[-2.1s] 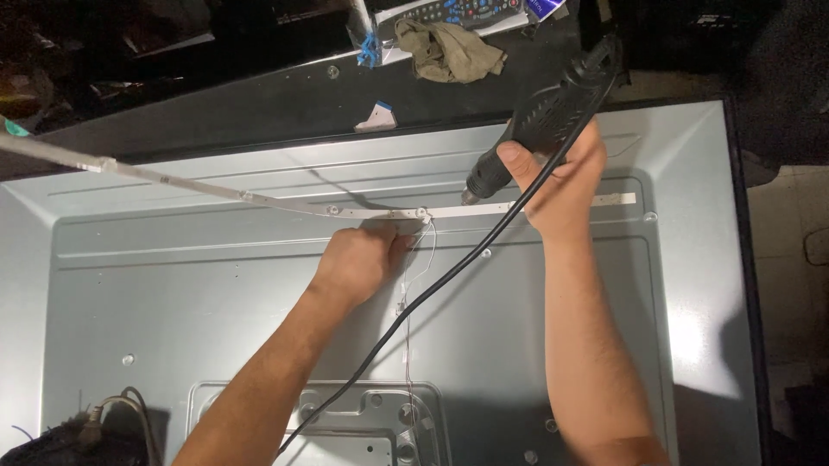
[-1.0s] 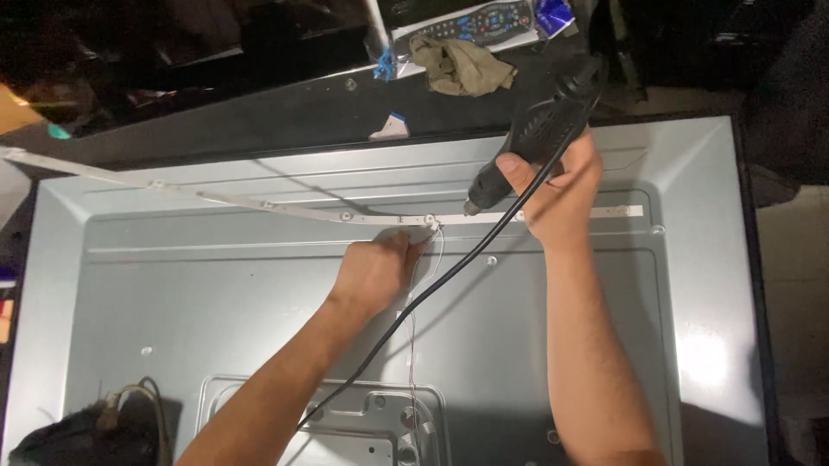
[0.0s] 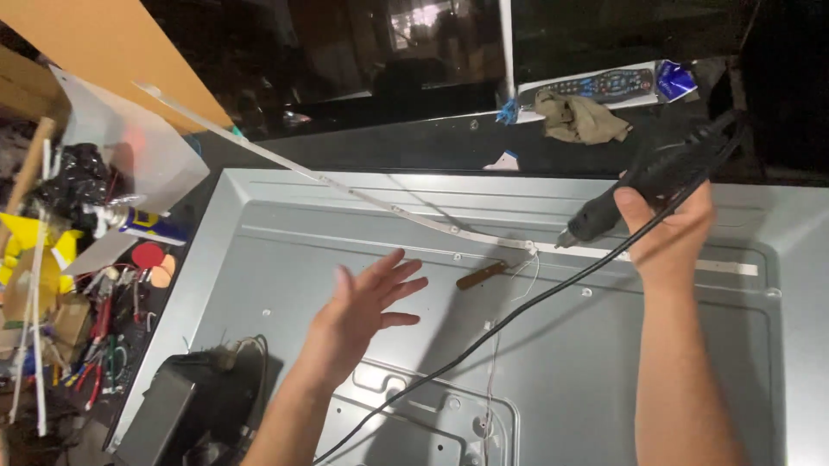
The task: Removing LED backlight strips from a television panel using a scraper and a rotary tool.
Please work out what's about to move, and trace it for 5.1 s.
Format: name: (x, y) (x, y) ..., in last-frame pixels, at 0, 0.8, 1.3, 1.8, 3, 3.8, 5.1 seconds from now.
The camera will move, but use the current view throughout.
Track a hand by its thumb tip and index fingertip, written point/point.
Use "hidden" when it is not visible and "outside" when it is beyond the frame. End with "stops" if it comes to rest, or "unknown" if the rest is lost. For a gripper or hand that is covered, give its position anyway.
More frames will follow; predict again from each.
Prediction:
black corded heat gun (rotary-style tool): (650, 181) (646, 186) (644, 181) (653, 174) (643, 185) (659, 192) (668, 177)
wooden-handled scraper: (490, 272) (500, 260) (512, 255) (513, 254) (503, 271) stops
left hand: (341, 269)/(404, 251) (497, 278)/(481, 271) (506, 268)/(496, 268) (512, 264)/(503, 266) (505, 274)/(492, 280) (509, 273)/(496, 276) (505, 271)/(498, 274)
right hand: (619, 187)/(646, 170) (613, 190)/(640, 186) (607, 187)/(639, 179) (612, 179)/(643, 173) (626, 184)/(658, 163) (657, 186)/(688, 153) (639, 180)/(673, 158)

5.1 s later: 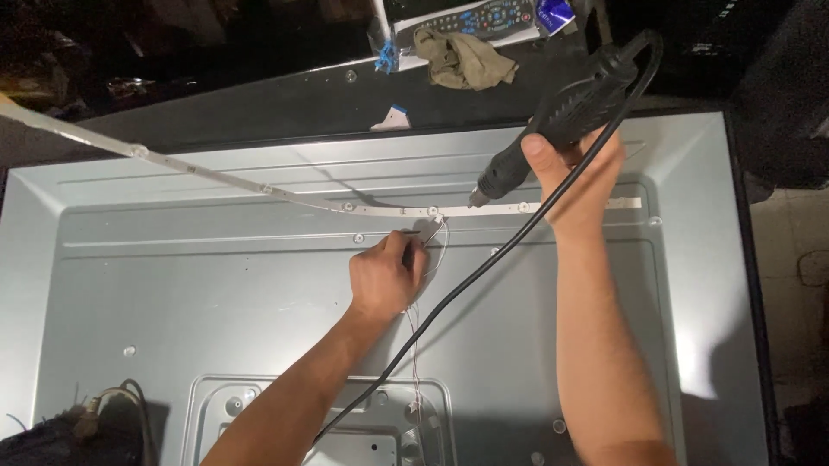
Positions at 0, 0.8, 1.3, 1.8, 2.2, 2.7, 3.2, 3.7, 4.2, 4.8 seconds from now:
wooden-handled scraper: (413, 243) (415, 242) (415, 241) (424, 229) (428, 223) (421, 237) (423, 235) (427, 231) (430, 232) (438, 229)
long white LED backlight strip: (348, 208) (347, 208) (349, 211) (348, 202) (348, 192) (349, 209) (349, 190) (347, 208) (342, 187) (343, 200)
left hand: (412, 246)/(406, 251) (412, 246)/(402, 253) (419, 243)/(404, 249) (422, 237)/(400, 247) (426, 225)/(406, 236) (427, 243)/(427, 231) (431, 238)/(418, 241) (434, 238)/(421, 245) (437, 236)/(428, 238) (437, 231)/(423, 244)
right hand: (533, 130)/(562, 101) (530, 132)/(561, 108) (528, 133)/(564, 138) (532, 132)/(560, 127) (532, 131)/(563, 127) (535, 133)/(564, 118) stops

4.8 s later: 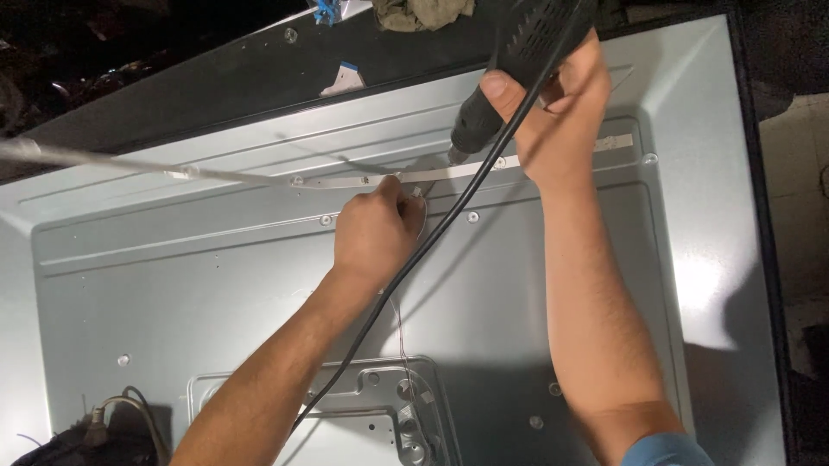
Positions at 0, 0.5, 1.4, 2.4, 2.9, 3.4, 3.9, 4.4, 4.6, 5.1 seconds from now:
black corded heat gun (rotary-style tool): (523, 58) (531, 58) (533, 56) (546, 50) (543, 47) (540, 51) (543, 54) (536, 57) stops
wooden-handled scraper: (405, 201) (409, 203) (400, 226) (400, 226) (406, 214) (408, 212) (412, 206) stops
thin wire with white connector: (398, 303) (398, 303) (423, 242) (423, 305) (398, 313) stops
left hand: (407, 202)/(394, 218) (416, 206)/(394, 220) (412, 273)/(405, 258) (419, 306)/(419, 317) (399, 239)/(390, 235) (408, 226)/(397, 221) (413, 215)/(408, 218) (419, 216)/(413, 218) stops
right hand: (489, 72)/(527, 53) (496, 70)/(535, 46) (503, 70)/(537, 29) (507, 70)/(537, 39) (508, 66)/(544, 43) (506, 70)/(542, 23) (504, 68)/(539, 32) (507, 75)/(541, 23) (510, 80)/(545, 27) (504, 81)/(546, 20)

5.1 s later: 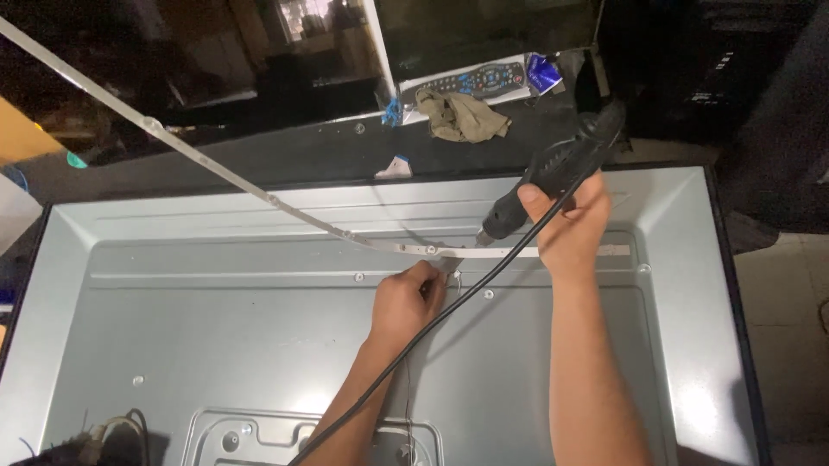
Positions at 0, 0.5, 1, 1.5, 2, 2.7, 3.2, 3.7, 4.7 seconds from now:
black corded heat gun (rotary-style tool): (553, 173) (557, 174) (555, 175) (563, 170) (567, 162) (570, 165) (565, 167) (542, 172) (585, 199)
right hand: (527, 185)/(563, 147) (531, 185)/(565, 153) (528, 188)/(562, 154) (535, 185)/(571, 151) (536, 178)/(571, 144) (541, 180)/(566, 163) (543, 170)/(571, 149) (514, 186)/(551, 150) (545, 213)/(584, 176)

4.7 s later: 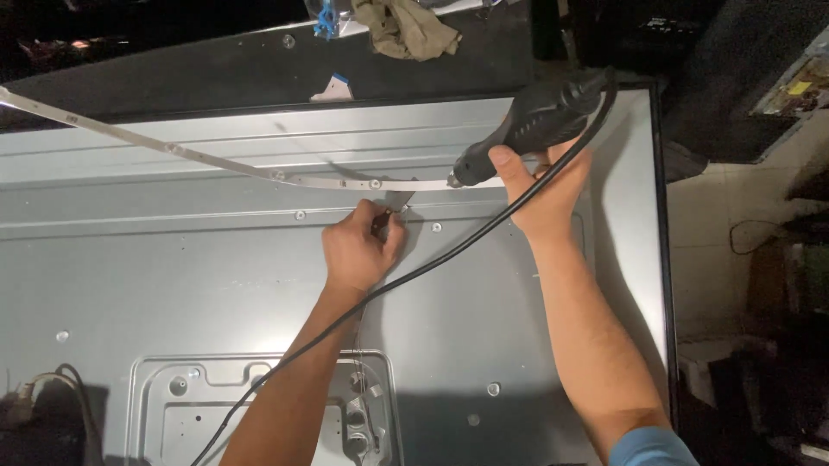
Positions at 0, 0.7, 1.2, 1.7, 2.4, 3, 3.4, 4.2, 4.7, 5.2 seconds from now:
black corded heat gun (rotary-style tool): (534, 126) (504, 130) (513, 114) (529, 117) (537, 113) (535, 111) (539, 108) (542, 101) stops
wooden-handled scraper: (390, 211) (355, 225) (377, 214) (400, 202) (394, 203) (409, 203) (412, 203) stops
long white LED backlight strip: (278, 176) hidden hidden (285, 171) (275, 172) (289, 170) (293, 165) (287, 172) (282, 163) (282, 169)
left hand: (392, 217)/(381, 217) (371, 230)/(358, 230) (446, 198)/(431, 197) (396, 216)/(385, 214) (400, 204)/(382, 225) (416, 205)/(397, 232) (419, 206)/(401, 238) (425, 205)/(402, 230) (418, 215)/(399, 222) (414, 212)/(403, 224)
right hand: (493, 142)/(534, 100) (474, 160)/(491, 120) (496, 153)/(505, 108) (487, 142)/(532, 115) (499, 133)/(539, 114) (498, 138)/(535, 109) (500, 138)/(539, 110) (504, 134)/(541, 112) (511, 125)/(552, 108) (507, 125)/(550, 107)

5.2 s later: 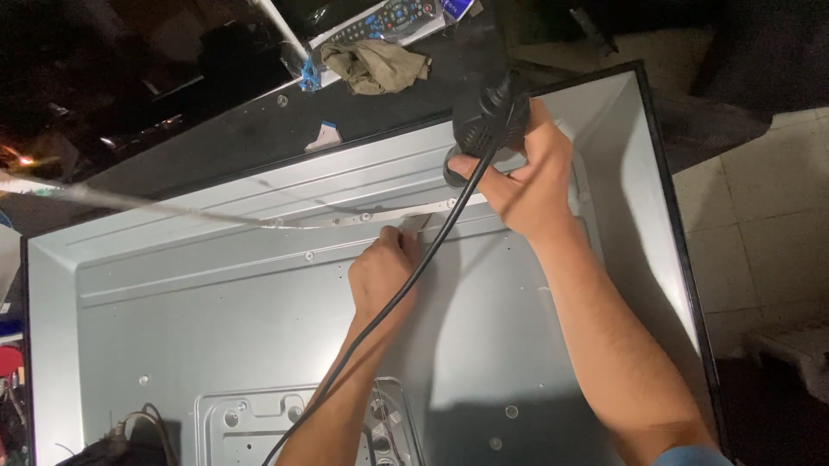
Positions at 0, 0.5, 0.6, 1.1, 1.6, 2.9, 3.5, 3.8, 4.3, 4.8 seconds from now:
black corded heat gun (rotary-style tool): (486, 123) (482, 121) (482, 122) (485, 120) (480, 121) (487, 119) (497, 111) (488, 111) (492, 112) (494, 105)
wooden-handled scraper: (408, 229) (400, 244) (400, 242) (406, 243) (381, 252) (416, 229) (423, 227) stops
long white LED backlight strip: (276, 223) (285, 215) (285, 217) (290, 229) (281, 223) (272, 212) (264, 212) (260, 197) (263, 211) (263, 204)
left hand: (405, 241)/(399, 252) (404, 252)/(396, 255) (403, 253)/(394, 253) (411, 246)/(402, 247) (393, 252)/(385, 254) (420, 233)/(390, 252) (432, 229)/(415, 247) (433, 228)/(414, 243) stops
right hand: (451, 152)/(491, 126) (445, 154)/(486, 123) (446, 154)/(487, 122) (447, 154)/(488, 119) (448, 161)/(489, 111) (457, 158)/(495, 96) (468, 150)/(508, 82) (465, 152)/(495, 88) (466, 150)/(500, 88) (468, 147)/(504, 87)

